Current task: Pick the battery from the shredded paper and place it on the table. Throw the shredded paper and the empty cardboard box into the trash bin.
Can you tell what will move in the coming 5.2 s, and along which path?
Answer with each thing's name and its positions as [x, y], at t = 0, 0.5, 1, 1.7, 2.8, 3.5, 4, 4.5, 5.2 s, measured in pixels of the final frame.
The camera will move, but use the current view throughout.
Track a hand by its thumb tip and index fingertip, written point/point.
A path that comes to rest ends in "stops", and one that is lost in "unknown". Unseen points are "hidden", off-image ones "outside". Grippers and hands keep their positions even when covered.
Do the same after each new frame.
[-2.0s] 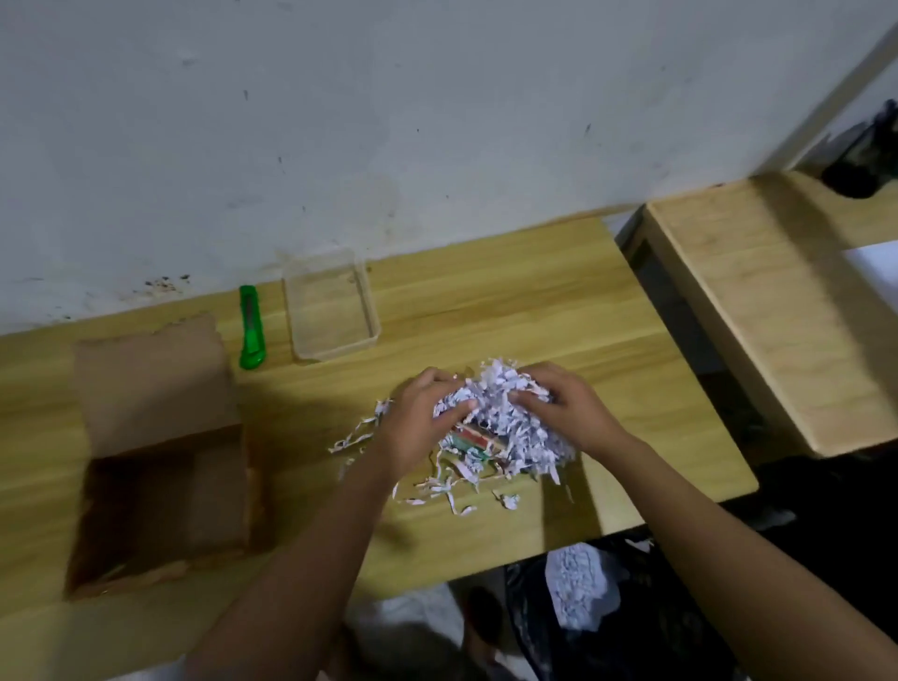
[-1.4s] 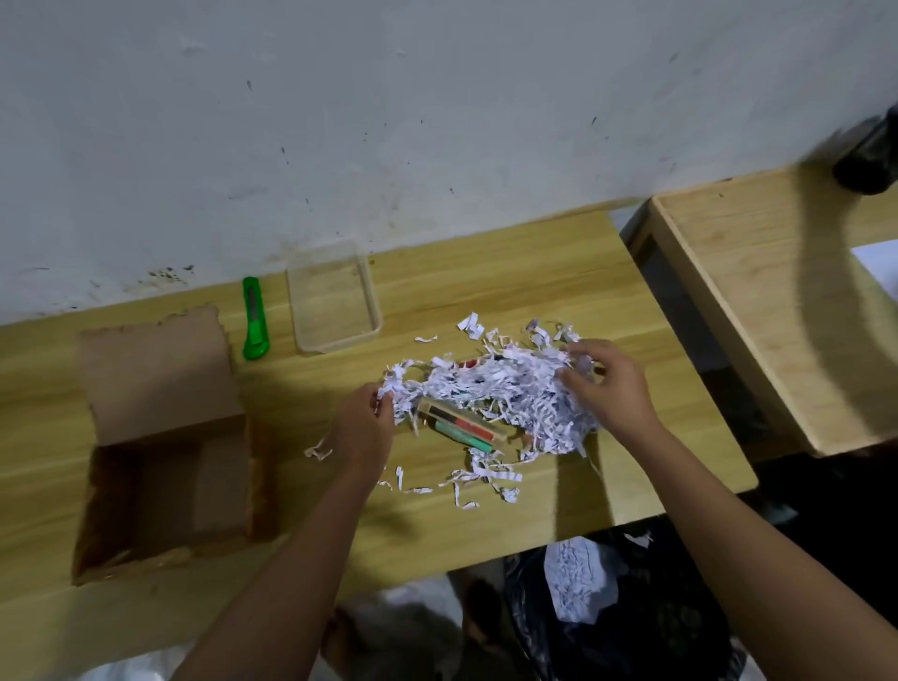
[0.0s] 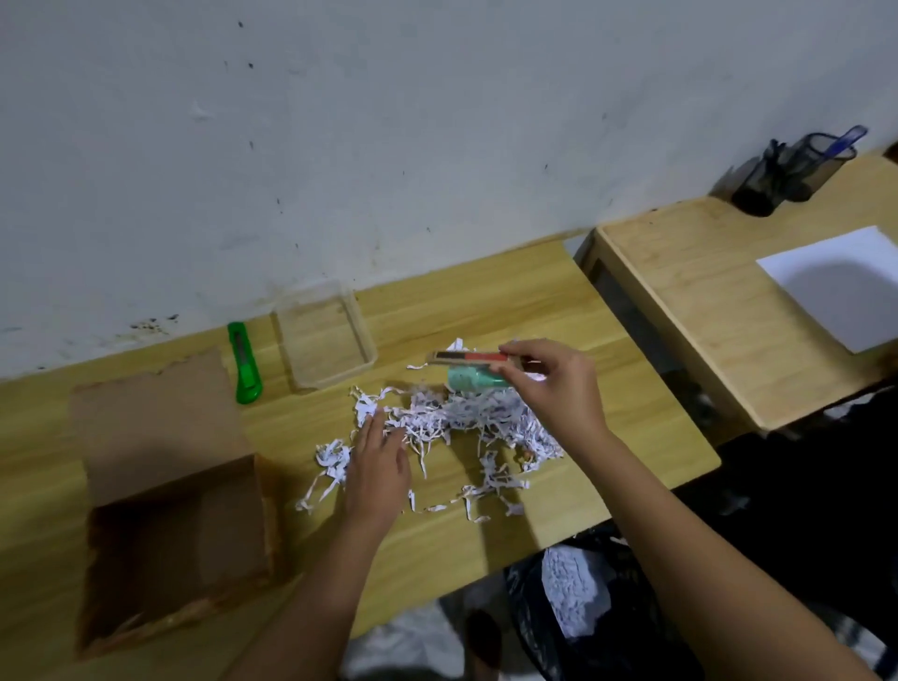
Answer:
green battery pack with red and black strip: [476, 369] [422, 305] [390, 307] stops
wider green battery pack: hidden hidden hidden [476, 394] [478, 370] [446, 303] [455, 309] stops
pile of white shredded paper: [470, 421] [470, 421] [470, 421] [493, 436] [492, 450] [492, 450] [493, 451] [481, 455] [614, 454]
left hand: [398, 444]/[401, 428] [403, 449]/[401, 442] [404, 448]/[396, 427] [461, 457]/[465, 427] [448, 466]/[441, 440] [446, 456]/[443, 441] [427, 434]/[402, 413] [450, 461]/[440, 448] [583, 459]/[594, 434]
right hand: [493, 362]/[500, 344] [441, 304]/[440, 301] [408, 323]/[415, 313] [532, 430]/[528, 425] [478, 393]/[474, 353] [441, 314]/[458, 297] [491, 403]/[506, 328] [517, 475]/[514, 434] [667, 496]/[677, 465]

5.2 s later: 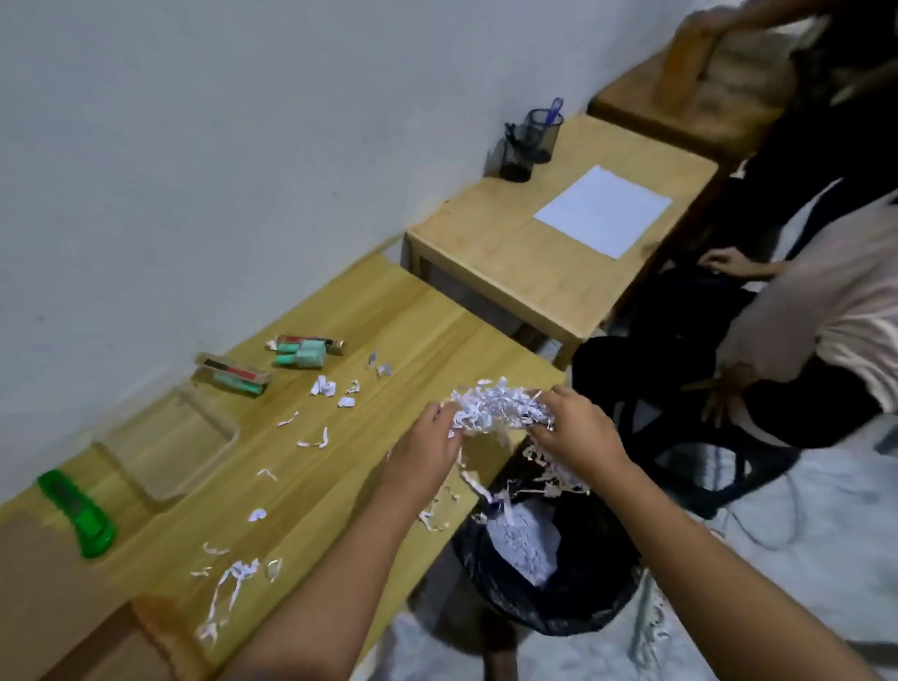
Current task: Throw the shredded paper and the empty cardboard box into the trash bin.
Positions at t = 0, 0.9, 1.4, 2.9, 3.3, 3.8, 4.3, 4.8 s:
pile of white shredded paper: [498, 410] [580, 476] [528, 544] stops
small bunch of white paper scraps: [288, 470] [288, 470] [288, 470] [362, 443] [358, 453] [345, 485] [364, 490] [396, 454]
left hand: [461, 425]/[462, 400] [611, 461]/[599, 444] [606, 474]/[594, 461] [295, 479]/[255, 488] [332, 435]/[315, 426] [277, 539]/[244, 534] [285, 541]/[243, 557] [365, 454]/[340, 426]
right hand: [532, 420]/[530, 394] [638, 470]/[647, 444] [635, 483]/[640, 457] [404, 423]/[430, 358] [354, 422]/[341, 373] [302, 447]/[283, 399] [338, 467]/[323, 468] [412, 477]/[395, 403]

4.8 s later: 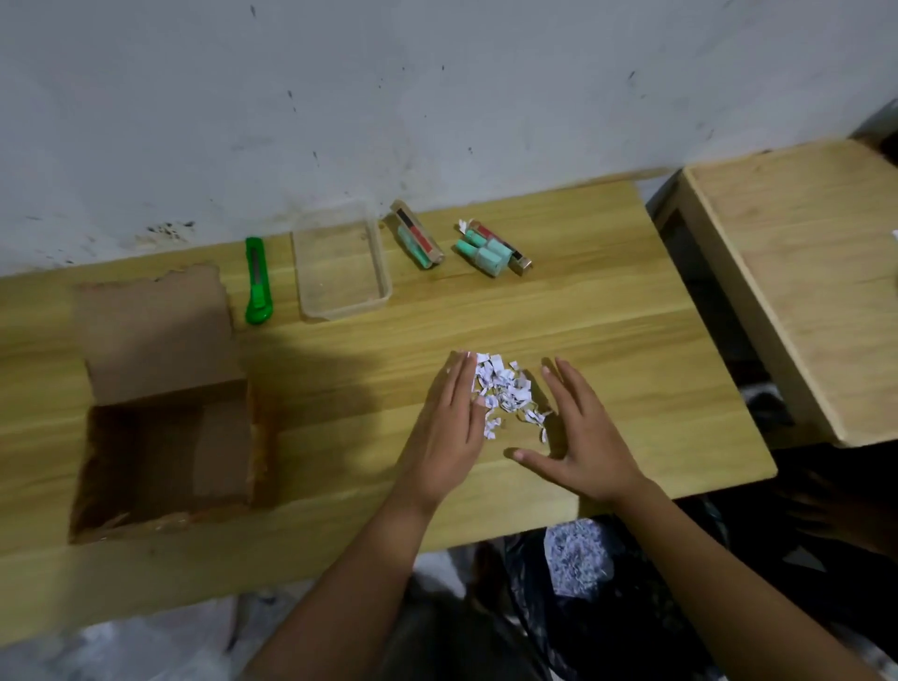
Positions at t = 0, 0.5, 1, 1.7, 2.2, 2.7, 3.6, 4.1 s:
small bunch of white paper scraps: [507, 390] [464, 388] [509, 433] [695, 550] hidden hidden hidden hidden
left hand: [480, 394]/[474, 351] [391, 414]/[374, 376] [394, 412]/[378, 380] [513, 442]/[506, 396] [500, 449]/[505, 401] [484, 454]/[496, 408] [487, 452]/[498, 410] [325, 366]/[329, 346]
right hand: [511, 450]/[542, 363] [417, 421]/[449, 336] [461, 421]/[466, 422] [680, 541]/[711, 529] [684, 504]/[690, 499] [544, 477]/[539, 475] [673, 559]/[691, 544] [451, 375]/[456, 356]

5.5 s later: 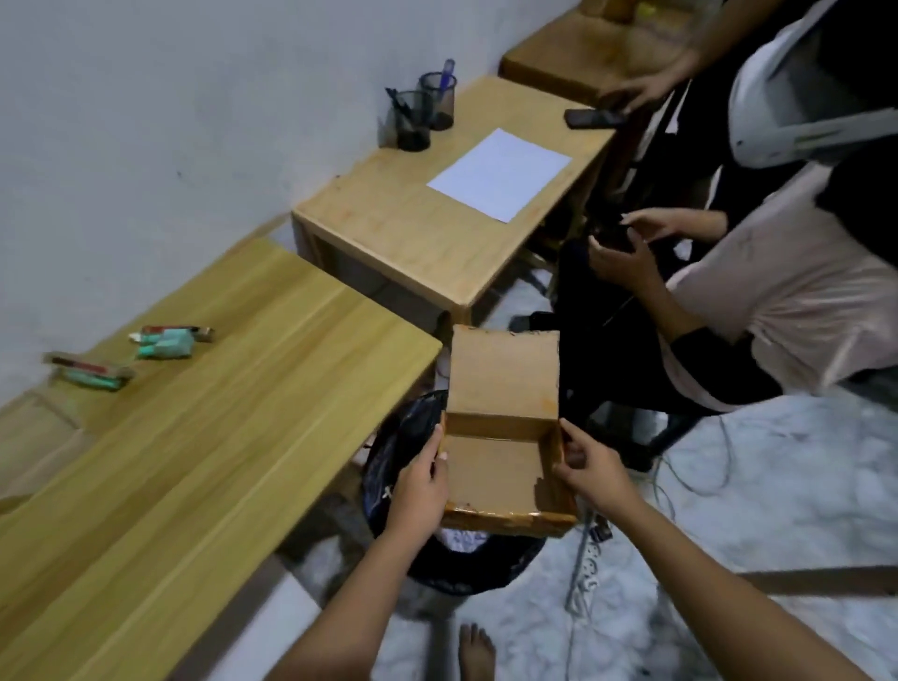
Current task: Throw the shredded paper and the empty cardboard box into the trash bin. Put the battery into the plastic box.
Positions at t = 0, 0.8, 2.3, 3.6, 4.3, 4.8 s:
green battery pack with red and black strip: [88, 372] [88, 372] [88, 372] [84, 362] outside outside
wider green battery pack: [170, 341] [170, 341] [131, 339] [117, 339] [8, 404] [15, 413]
open brown cardboard box: [505, 435] [463, 504] hidden hidden hidden hidden
left hand: [443, 451]/[439, 421] [451, 449]/[442, 422] outside outside outside outside
right hand: [553, 465]/[562, 418] [485, 446]/[502, 411] [115, 345]/[117, 318] [79, 385]/[98, 322] outside outside

